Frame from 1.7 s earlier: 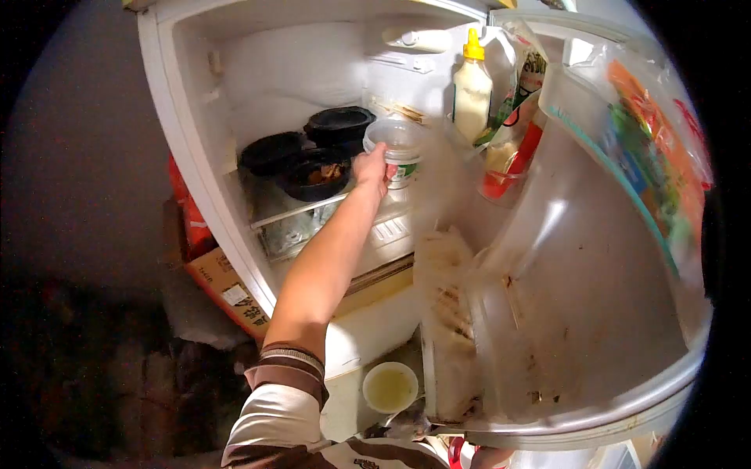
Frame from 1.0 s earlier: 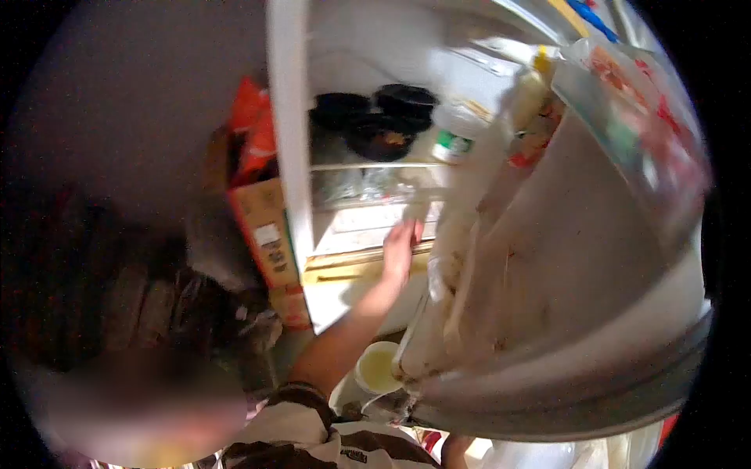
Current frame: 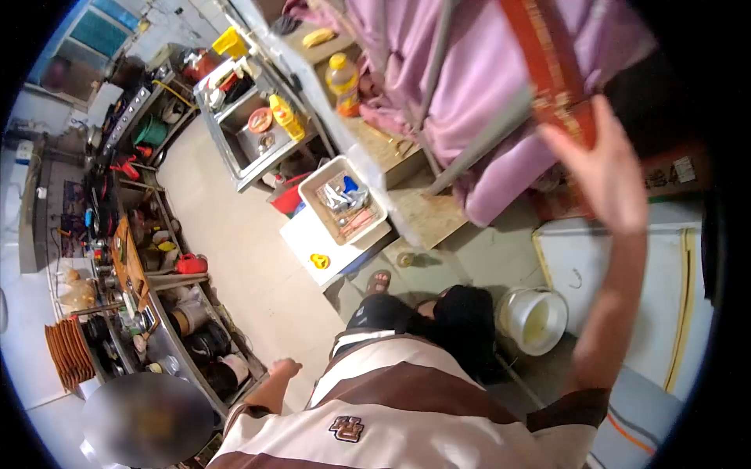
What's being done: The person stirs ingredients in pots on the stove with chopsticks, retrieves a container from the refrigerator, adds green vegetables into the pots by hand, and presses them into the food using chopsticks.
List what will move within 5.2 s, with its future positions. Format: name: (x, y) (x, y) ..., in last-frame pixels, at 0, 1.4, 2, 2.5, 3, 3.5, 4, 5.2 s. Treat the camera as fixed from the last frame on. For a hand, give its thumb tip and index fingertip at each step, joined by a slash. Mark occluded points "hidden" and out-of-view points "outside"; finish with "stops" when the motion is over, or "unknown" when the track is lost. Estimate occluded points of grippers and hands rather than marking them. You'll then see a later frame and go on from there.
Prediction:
metal wire pot lifter: hidden (118, 242) (118, 242) (118, 242) (118, 242) (118, 242) (118, 241) (130, 154)
left hand: (298, 363)/(291, 361) (271, 379)/(276, 379) (231, 357)/(235, 357) (181, 365)/(184, 365) (179, 368)/(180, 372) (131, 308)/(129, 311) (122, 239)/(119, 239) (133, 154)/(131, 153)
right hand: (553, 133)/(601, 98) (303, 282)/(304, 276) (200, 287)/(201, 282) (174, 284)/(175, 280) (204, 253)/(210, 252) (178, 216)/(182, 216) (170, 177)/(174, 177) (152, 107)/(156, 107)

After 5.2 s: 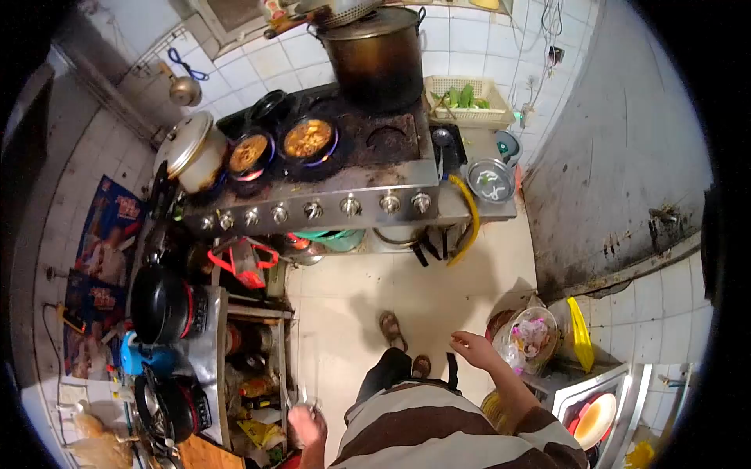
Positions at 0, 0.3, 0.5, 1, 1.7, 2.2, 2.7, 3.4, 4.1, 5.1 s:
metal wire pot lifter: (304, 401) (358, 196) (375, 155) (383, 140) (379, 147) stops
bunch of long-stemmed bok choy: (466, 97) (466, 97) (466, 97) (466, 97) (463, 97) (469, 88) (473, 74) (466, 80) (443, 87) (441, 88)
left hand: (315, 413)/(310, 409) (356, 243)/(354, 235) (374, 189)/(372, 181) (402, 164)/(388, 149) (436, 190)/(428, 185) (443, 173)/(438, 169) (477, 83)/(467, 72) (469, 99)/(460, 99) (453, 102)/(452, 101) (451, 103)/(450, 104)
right hand: (454, 344)/(456, 336) (484, 253)/(484, 244) (504, 202)/(504, 197) (489, 100)/(487, 95) (461, 103)/(472, 107) (473, 89)/(468, 92) (474, 76)/(468, 76) (465, 87)/(456, 92) (465, 102)/(469, 107) (484, 108)/(481, 107)

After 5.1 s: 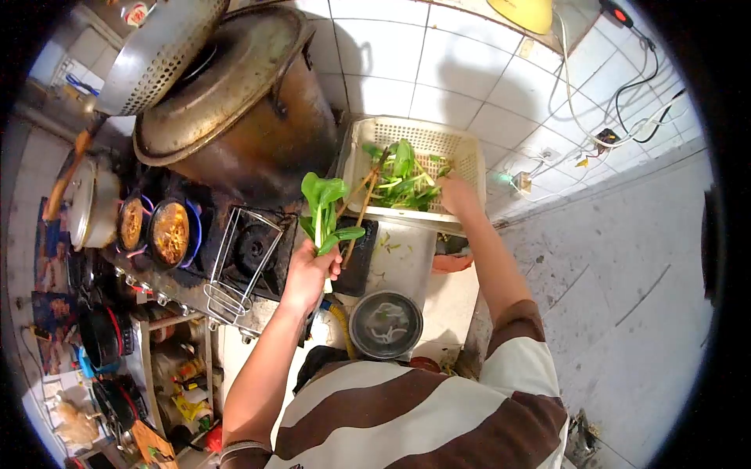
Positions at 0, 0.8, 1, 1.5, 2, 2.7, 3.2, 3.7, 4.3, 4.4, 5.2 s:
pair of long wooden chopsticks: (363, 199) (363, 199) (363, 199) (363, 199) (375, 209) (168, 317) (154, 294) (158, 292) (164, 301) (192, 302) (519, 315)
bunch of long-stemmed bok choy: (323, 220) (329, 222) (349, 213) (290, 253) (147, 295) (146, 248) (147, 250) (158, 240) (173, 233) stops
single bok choy sprig: (404, 168) (401, 167) (397, 190) hidden hidden hidden hidden hidden hidden hidden hidden
small bunch of leafy greens: hidden hidden hidden hidden (370, 183) (370, 183) (370, 183) (370, 183) (370, 183) (370, 183) (403, 158)
silver stove knob: hidden hidden hidden hidden (217, 305) (217, 305) (209, 299) (209, 299) (202, 304) (196, 306) hidden
left hand: (336, 249)/(335, 247) (339, 251)/(340, 247) (362, 236)/(366, 228) (310, 275)/(311, 270) (165, 316)/(163, 312) (135, 266)/(123, 255) (175, 314)/(189, 321) (181, 309)/(190, 317) (187, 314)/(188, 318) (187, 317)/(183, 318) (415, 181)/(386, 168)
right hand: (443, 189)/(442, 183) (422, 180)/(426, 175) (396, 218)/(394, 222) (389, 193)/(379, 180) (383, 186)/(380, 180) (201, 286)/(203, 279) (175, 266)/(179, 258) (182, 261)/(185, 252) (189, 277)/(192, 268) (223, 285)/(224, 277) (520, 329)/(517, 323)

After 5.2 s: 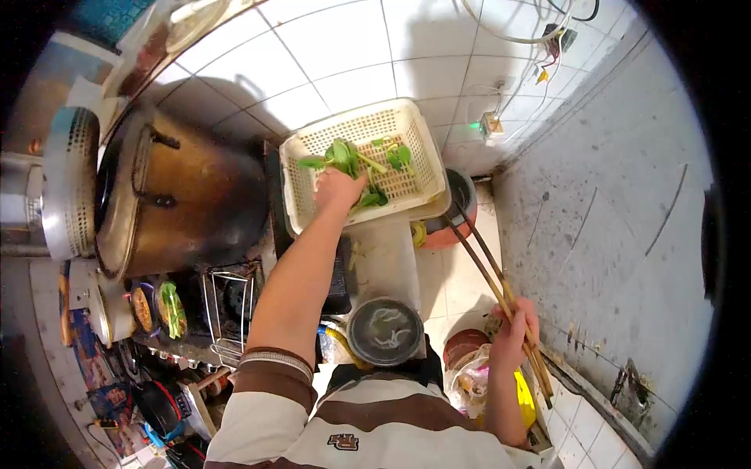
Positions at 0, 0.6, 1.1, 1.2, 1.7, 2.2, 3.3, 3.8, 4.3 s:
pair of long wooden chopsticks: (505, 299) (511, 292) (509, 298) (508, 297) (500, 291) (496, 289) (230, 377) (175, 386) (142, 353)
small bunch of leafy greens: (340, 159) (346, 162) (374, 171) (367, 152) (353, 181) (346, 169) (136, 341) (134, 313) (120, 339)
left hand: (362, 177)/(330, 176) (333, 178)/(323, 166) (355, 166)/(363, 156) (343, 163)/(346, 154) (345, 198)/(338, 181) (340, 196)/(338, 190) (149, 360)/(149, 350) (132, 322)/(130, 316) (115, 354)/(111, 351)
right hand: (517, 309)/(512, 302) (527, 304)/(522, 293) (526, 310)/(521, 300) (525, 309)/(519, 300) (518, 302)/(512, 290) (512, 297)/(506, 285) (256, 386)/(247, 374) (183, 385)/(180, 378) (137, 346)/(137, 340)

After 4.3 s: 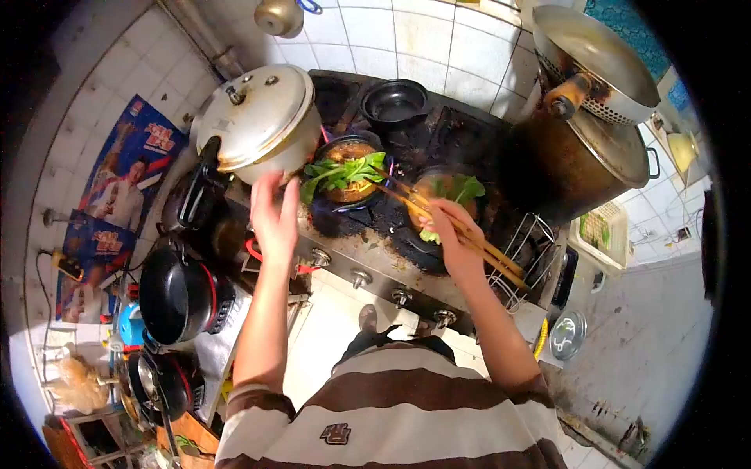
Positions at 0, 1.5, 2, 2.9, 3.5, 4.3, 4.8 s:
pair of long wooden chopsticks: (452, 230) (399, 220) (416, 228) (401, 239) (502, 293) (386, 237) (400, 223)
left hand: (293, 185)/(281, 176) (318, 266)/(310, 263) (319, 265)/(309, 264) (320, 267)/(310, 264) (321, 268)/(310, 267) (311, 288)/(304, 288) (311, 290)/(305, 289)
right hand: (434, 213)/(431, 204) (395, 209)/(394, 201) (408, 210)/(406, 204) (384, 217)/(385, 210) (502, 269)/(499, 260) (365, 214)/(366, 209) (392, 205)/(390, 199)

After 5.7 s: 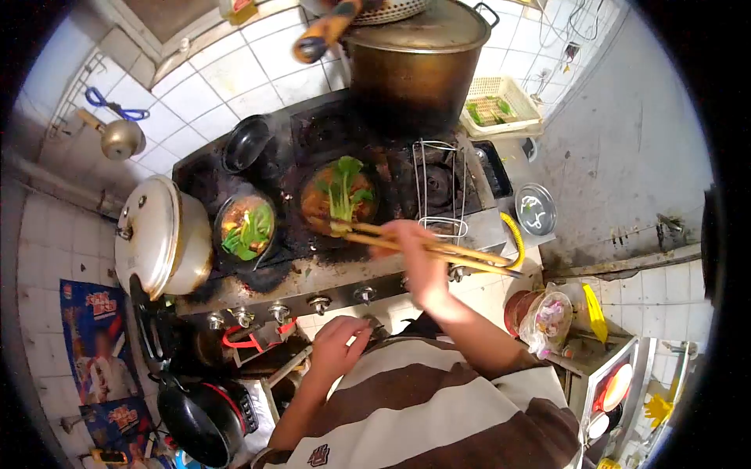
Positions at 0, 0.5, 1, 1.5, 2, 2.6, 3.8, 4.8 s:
pair of long wooden chopsticks: (413, 245) (446, 195) (422, 208) (431, 183) (442, 188) (466, 179) (443, 193) (308, 229)
bunch of long-stemmed bok choy: (344, 195) (347, 192) (347, 188) (342, 194) (344, 199) (342, 199) (335, 203) (328, 198)
left hand: (368, 332)/(365, 326) (483, 277)/(480, 274) (443, 310)/(439, 307) (419, 318)/(416, 315) (411, 314)/(408, 310) (406, 314)/(404, 310) (404, 317)/(402, 313) (379, 353)/(378, 351)
right hand: (399, 229)/(384, 230) (432, 188)/(418, 191) (407, 204)/(398, 202) (412, 169)/(403, 173) (420, 189)/(416, 182) (460, 165)/(448, 171) (430, 180)/(419, 178) (284, 230)/(280, 230)

